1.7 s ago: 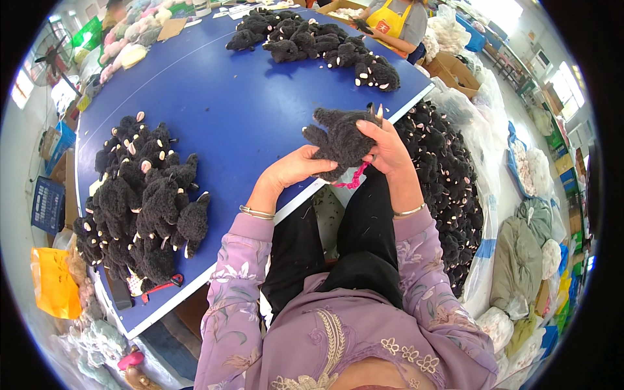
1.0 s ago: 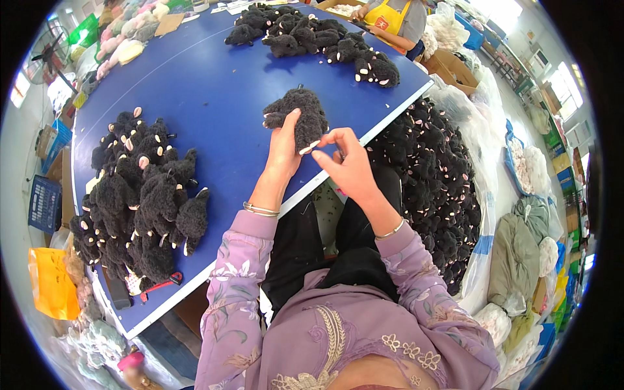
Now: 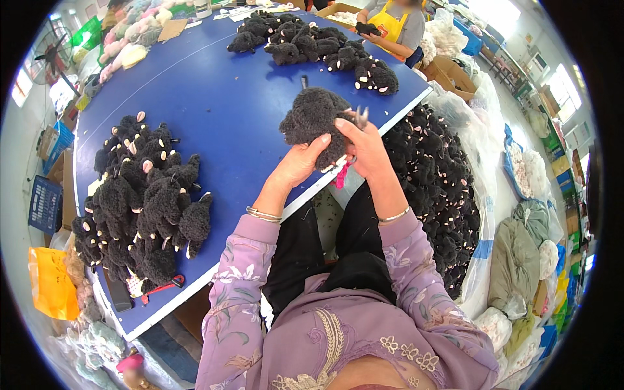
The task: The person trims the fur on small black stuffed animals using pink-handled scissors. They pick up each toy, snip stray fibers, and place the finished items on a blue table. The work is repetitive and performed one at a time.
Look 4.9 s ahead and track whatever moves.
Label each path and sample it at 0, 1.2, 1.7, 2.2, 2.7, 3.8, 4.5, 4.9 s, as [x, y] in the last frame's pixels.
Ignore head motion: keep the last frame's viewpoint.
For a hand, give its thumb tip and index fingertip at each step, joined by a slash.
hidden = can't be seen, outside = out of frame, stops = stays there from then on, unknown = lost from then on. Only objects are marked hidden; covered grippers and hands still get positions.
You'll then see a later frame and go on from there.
black plush animal: [316, 123] [306, 123] [284, 120] [288, 119] [280, 120] [291, 122] [288, 122] [313, 130]
small scissors with pink cord: [360, 120] [343, 139] [343, 152] [357, 128] [321, 149] [347, 139] [343, 150] [366, 143]
left hand: [326, 130]/[337, 137] [318, 124]/[327, 124] [294, 117]/[298, 109] [300, 117]/[303, 106] [294, 116]/[292, 108] [303, 116]/[300, 111] [297, 114]/[298, 108] [319, 130]/[322, 123]
right hand: [342, 119]/[339, 121] [326, 136]/[326, 131] [323, 149]/[329, 135] [331, 127]/[336, 128] [304, 143]/[311, 137] [329, 138]/[334, 136] [325, 150]/[331, 146] [345, 144]/[349, 140]

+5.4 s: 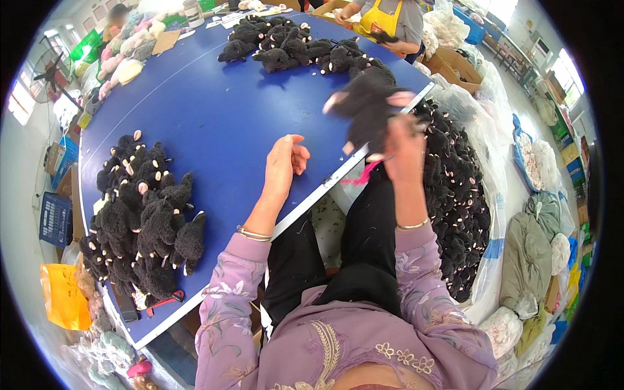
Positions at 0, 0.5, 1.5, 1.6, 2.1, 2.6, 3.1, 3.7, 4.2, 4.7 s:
black plush animal: [371, 70] [364, 71] [324, 145] [324, 144] [323, 147] [321, 144] [313, 149] [324, 158] [326, 160] [357, 131]
small scissors with pink cord: [414, 127] hidden hidden [364, 146] [381, 151] [370, 157] [356, 184] [374, 155] [374, 143] [383, 143]
left hand: [289, 136]/[304, 140] [308, 126]/[314, 130] [319, 142]/[322, 137] [316, 139]/[320, 138] [310, 127]/[316, 134] [307, 126]/[315, 132] [292, 123]/[302, 125] [309, 127]/[318, 133] [314, 129]/[321, 135] [311, 127]/[316, 130]
right hand: [393, 123]/[389, 116] [359, 80]/[376, 67] [345, 137]/[338, 140] [343, 141]/[341, 145] [364, 147]/[360, 148] [348, 159]/[352, 148] [334, 180]/[344, 183] [353, 157]/[354, 142] [351, 145]/[349, 147] [360, 139]/[358, 139]

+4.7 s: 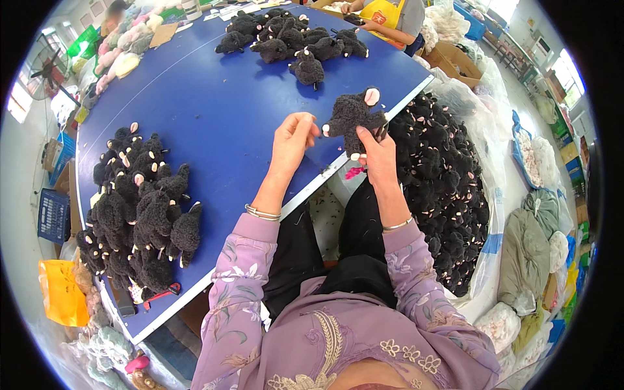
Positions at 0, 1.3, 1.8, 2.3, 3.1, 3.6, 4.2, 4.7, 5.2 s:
black plush animal: [355, 120] [340, 126] [356, 135] [346, 145] [367, 127] [337, 147] [247, 74] [157, 191] [157, 191]
small scissors with pink cord: [381, 134] [368, 145] [387, 144] [386, 130] [402, 113] [368, 124] [351, 106] [337, 93] hidden
left hand: [309, 117]/[314, 120] [335, 138]/[336, 132] [339, 143]/[339, 122] [341, 145]/[335, 129] [328, 139]/[330, 145] [333, 132]/[347, 141] [320, 119]/[330, 126] [315, 122]/[318, 130] [314, 124]/[317, 131]
right hand: [358, 129]/[356, 129] [350, 143]/[349, 144] [372, 139]/[371, 146] [372, 126]/[365, 130] [384, 106]/[374, 109] [348, 128]/[344, 126] [262, 79]/[267, 76] [321, 97]/[318, 105] [309, 77]/[321, 74]

